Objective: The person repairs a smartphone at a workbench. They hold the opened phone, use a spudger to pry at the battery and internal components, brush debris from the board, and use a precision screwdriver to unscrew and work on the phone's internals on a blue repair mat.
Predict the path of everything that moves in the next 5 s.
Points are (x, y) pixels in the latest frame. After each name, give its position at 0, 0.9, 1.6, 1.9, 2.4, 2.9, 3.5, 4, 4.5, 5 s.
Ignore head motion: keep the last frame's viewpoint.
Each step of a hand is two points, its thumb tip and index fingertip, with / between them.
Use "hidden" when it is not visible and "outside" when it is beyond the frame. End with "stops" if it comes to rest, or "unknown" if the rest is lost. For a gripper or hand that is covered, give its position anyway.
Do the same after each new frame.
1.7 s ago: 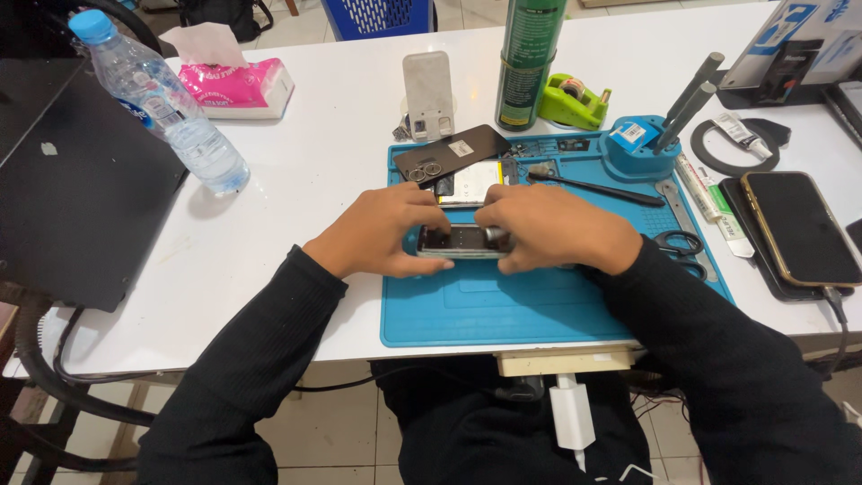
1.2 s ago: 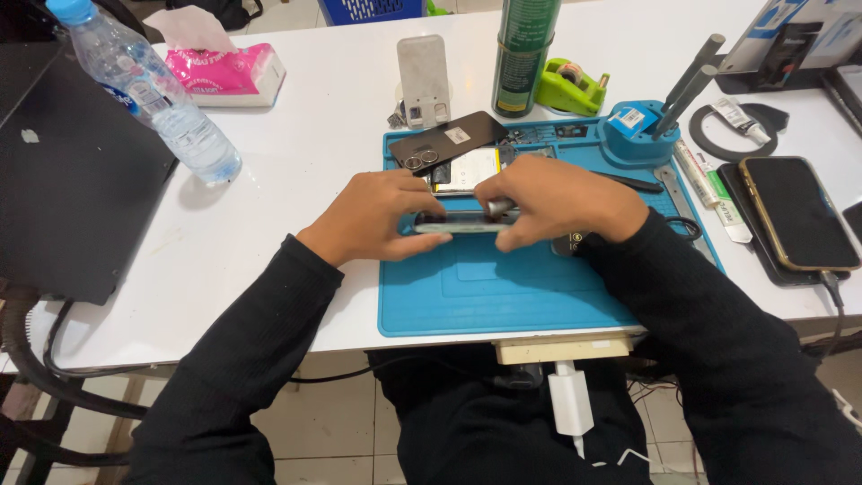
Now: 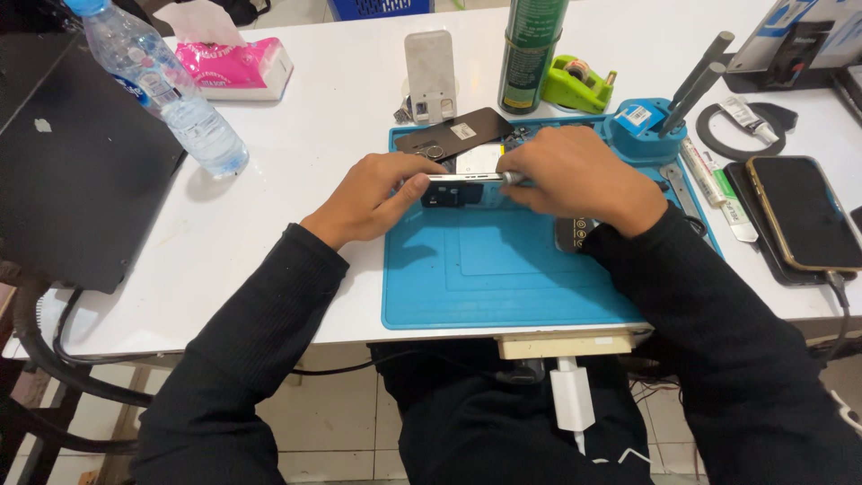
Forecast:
opened smartphone with exposed battery: (471, 189) (447, 149) (434, 160) (431, 190) (449, 175) (338, 113) (356, 116) (372, 123) stops
silver precision screwdriver: (513, 176) (509, 152) (537, 113) (507, 157) (509, 130) (513, 142) (485, 174) (453, 215) (462, 209) (475, 194)
left hand: (433, 179)/(444, 173) (451, 164)/(455, 148) (416, 187)/(450, 129) (438, 189)/(473, 159) (419, 190)/(457, 142) (355, 102)/(356, 51) (360, 103)/(371, 57) (375, 110)/(384, 65) (387, 116)/(391, 75) (384, 113)/(384, 71)
right hand: (511, 193)/(508, 176) (478, 168)/(475, 159) (501, 122)/(507, 120) (476, 205)/(521, 178) (468, 155)/(509, 151) (478, 143)/(501, 159) (459, 189)/(460, 173) (433, 205)/(430, 189) (445, 207)/(440, 194) (462, 211)/(464, 200)

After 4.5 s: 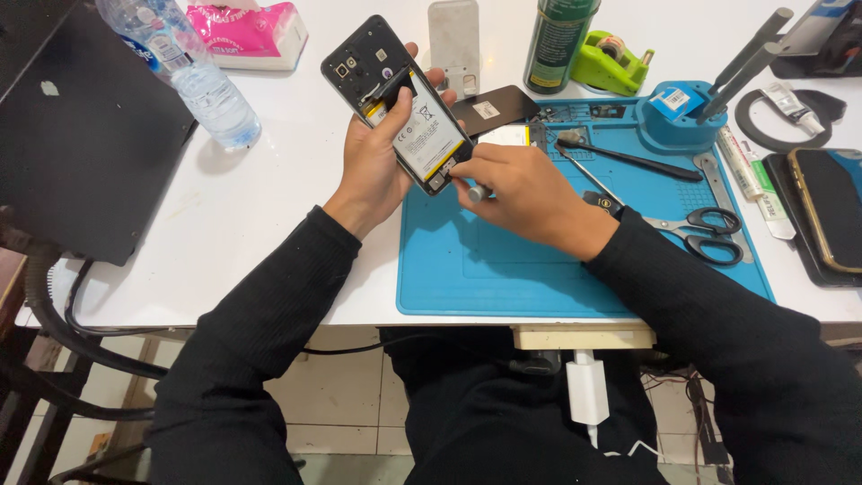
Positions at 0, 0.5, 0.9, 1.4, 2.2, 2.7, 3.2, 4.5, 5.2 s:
opened smartphone with exposed battery: (397, 105) (392, 103) (395, 105) (421, 114) (430, 120) (390, 117) (368, 112) (276, 59) (282, 61)
silver precision screwdriver: (478, 193) (492, 177) (495, 179) (508, 147) (554, 97) (614, 118) (605, 121) (626, 135) (626, 135)
thin metal spudger: (590, 176) (590, 176) (590, 176) (590, 176) (590, 176) (590, 176) (590, 176) (374, 134) (423, 162)
left hand: (405, 92)/(410, 48) (401, 88)/(403, 44) (402, 91)/(408, 48) (445, 122)/(464, 92) (451, 143)/(466, 112) (397, 99)/(411, 89) (369, 82)/(397, 84) outside (248, 3)/outside
right hand: (460, 190)/(456, 177) (478, 195)/(480, 183) (471, 194)/(483, 183) (465, 158)/(484, 153) (526, 97)/(526, 87) (600, 138)/(609, 114) (604, 133)/(595, 107) (359, 152)/(354, 131) (423, 195)/(424, 182)

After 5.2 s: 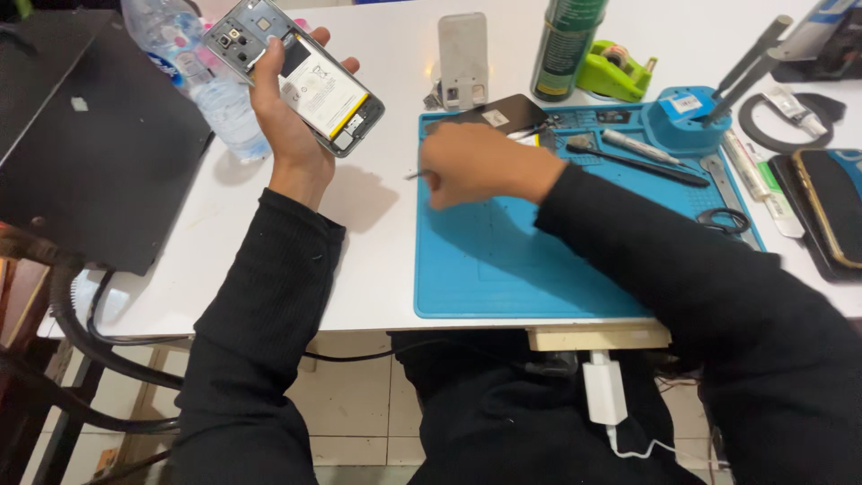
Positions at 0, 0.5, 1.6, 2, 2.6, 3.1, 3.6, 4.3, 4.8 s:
opened smartphone with exposed battery: (296, 74) (339, 109) (391, 124) (391, 128) (394, 131) (394, 132) (395, 132) (406, 133) (420, 139)
thin metal spudger: (438, 168) (551, 155) hidden hidden hidden hidden hidden hidden hidden
black cleaning brush: (637, 163) (637, 163) (637, 163) (637, 163) (644, 118) (654, 146) (643, 129) (619, 145) (581, 133)
left hand: (266, 20)/(300, 1) (332, 79)/(353, 72) (392, 103)/(418, 98) (393, 108)/(419, 103) (397, 114)/(423, 108) (397, 116)/(424, 110) (397, 115)/(424, 110) (410, 116)/(430, 105) (426, 122)/(444, 111)
right hand: (432, 202)/(434, 190) (540, 195)/(547, 175) (576, 164)/(572, 154) (573, 179)/(553, 171) (620, 161)/(631, 154) (635, 182)/(630, 158) (606, 173)/(607, 167) (602, 183)/(604, 177) (559, 160)/(566, 155)

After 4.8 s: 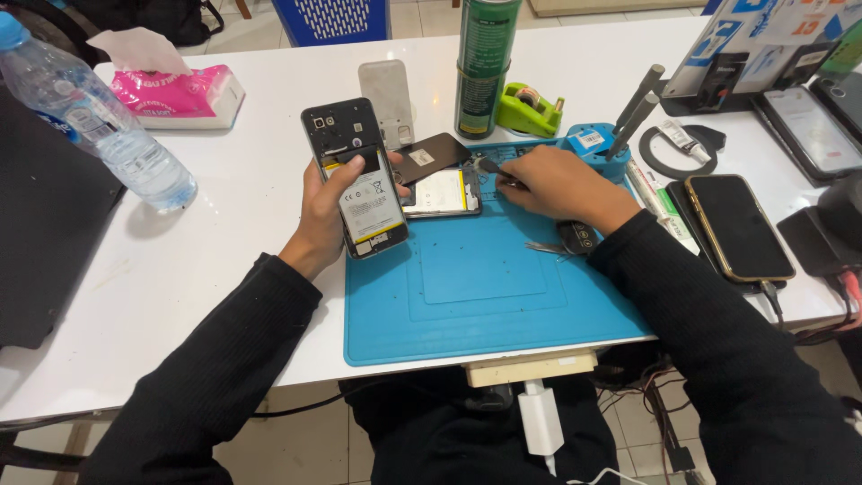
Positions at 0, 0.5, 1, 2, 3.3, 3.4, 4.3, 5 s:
opened smartphone with exposed battery: (356, 178) (360, 182) (370, 188) (378, 185) (371, 192) (371, 193) (365, 193) (375, 166)
thin metal spudger: hidden hidden (478, 211) (505, 197) (477, 190) (475, 187) (476, 199) (487, 201)
black cleaning brush: (501, 171) (549, 175) (557, 181) (591, 208) stops
left hand: (359, 162)/(378, 149) (331, 154)/(401, 160) (347, 161)/(410, 168) (378, 198)/(392, 132) (373, 203)/(389, 145) (373, 205)/(388, 147) (364, 189)/(387, 157) (377, 161)/(406, 149)
right hand: (494, 190)/(500, 185) (545, 186)/(566, 165) (483, 221)/(456, 195) (469, 225)/(456, 224) (438, 221)/(429, 238) (435, 219)/(427, 238) (439, 226)/(423, 236) (448, 225)/(432, 226)

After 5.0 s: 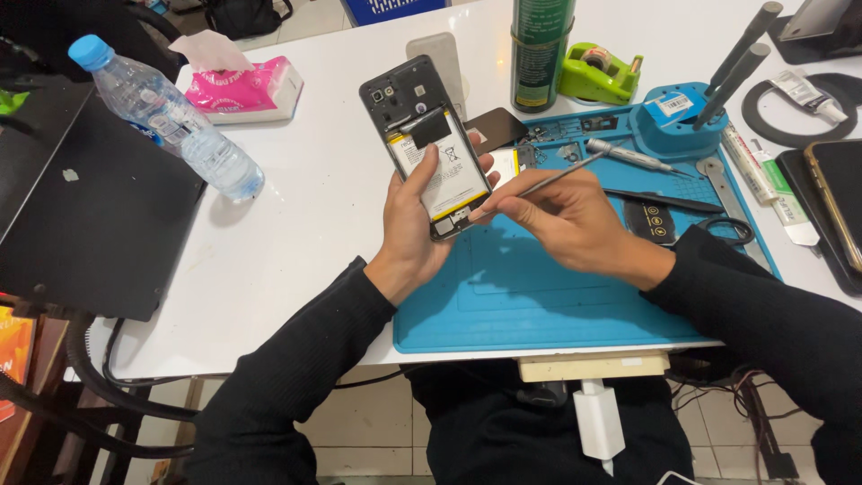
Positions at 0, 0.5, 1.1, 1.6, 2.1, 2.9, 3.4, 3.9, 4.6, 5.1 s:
opened smartphone with exposed battery: (427, 148) (427, 156) (431, 166) (431, 168) (426, 170) (354, 123) (389, 136) (398, 139) (395, 144) (392, 146)
silver precision screwdriver: (632, 156) (632, 156) (632, 156) (632, 156) (632, 156) (610, 150) (601, 147) (569, 146) (497, 204) (487, 210)
thin metal spudger: (545, 182) (550, 192) (537, 168) (525, 167) (520, 173) (580, 163) (593, 152) (583, 173) (513, 218) (509, 232)
left hand: (428, 143)/(459, 128) (425, 148)/(448, 136) (431, 157)/(456, 153) (435, 162)/(451, 154) (437, 166)/(447, 155) (362, 120)/(378, 108) (393, 132)/(409, 121) (400, 134)/(422, 119) (398, 141)/(417, 126) (396, 143)/(408, 128)
right hand: (501, 208)/(485, 209) (494, 221)/(478, 218) (489, 202)/(479, 214) (486, 193)/(479, 210) (490, 188)/(480, 210) (555, 174)/(568, 152) (596, 163)/(613, 149) (574, 163)/(576, 148) (512, 224)/(509, 198) (485, 231)/(495, 202)

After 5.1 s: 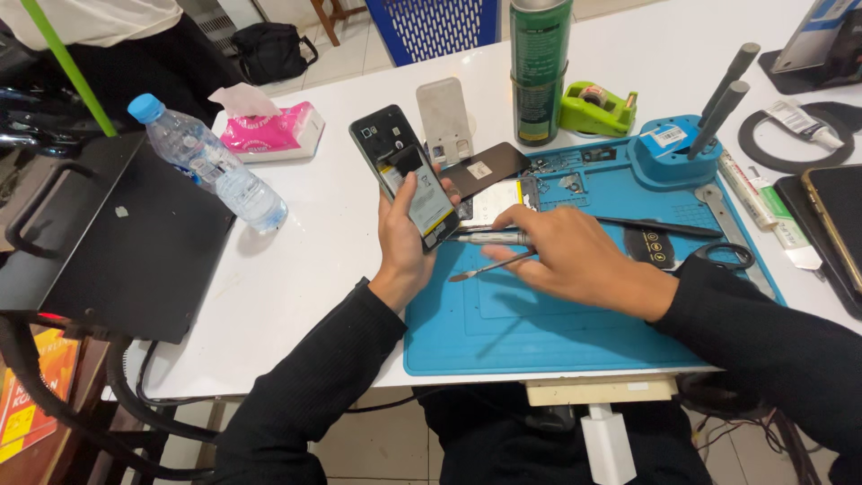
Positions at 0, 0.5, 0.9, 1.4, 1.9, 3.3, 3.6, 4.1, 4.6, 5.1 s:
opened smartphone with exposed battery: (405, 178) (406, 175) (406, 174) (406, 171) (433, 179) (448, 191) (447, 190) (446, 189) (444, 185) (425, 183)
silver precision screwdriver: (496, 237) (501, 236) (500, 235) (599, 172) (614, 208) stops
thin metal spudger: (519, 257) (525, 255) (525, 252) (602, 177) (610, 155) (552, 225) (557, 229) (553, 233) (544, 202) (541, 205)
left hand: (410, 175)/(421, 161) (410, 173)/(421, 157) (411, 173)/(422, 156) (408, 171)/(431, 159) (426, 174)/(459, 167) (440, 181)/(489, 181) (439, 180)/(486, 180) (437, 180)/(484, 180) (436, 176)/(483, 175) (418, 179)/(463, 172)
right hand: (495, 257)/(504, 229) (494, 250)/(499, 220) (496, 262)/(500, 215) (595, 176)/(605, 166) (571, 155)/(561, 178) (505, 249)/(486, 245) (506, 257)/(485, 249) (506, 260)/(482, 250) (497, 229)/(482, 232) (495, 231)/(478, 234)

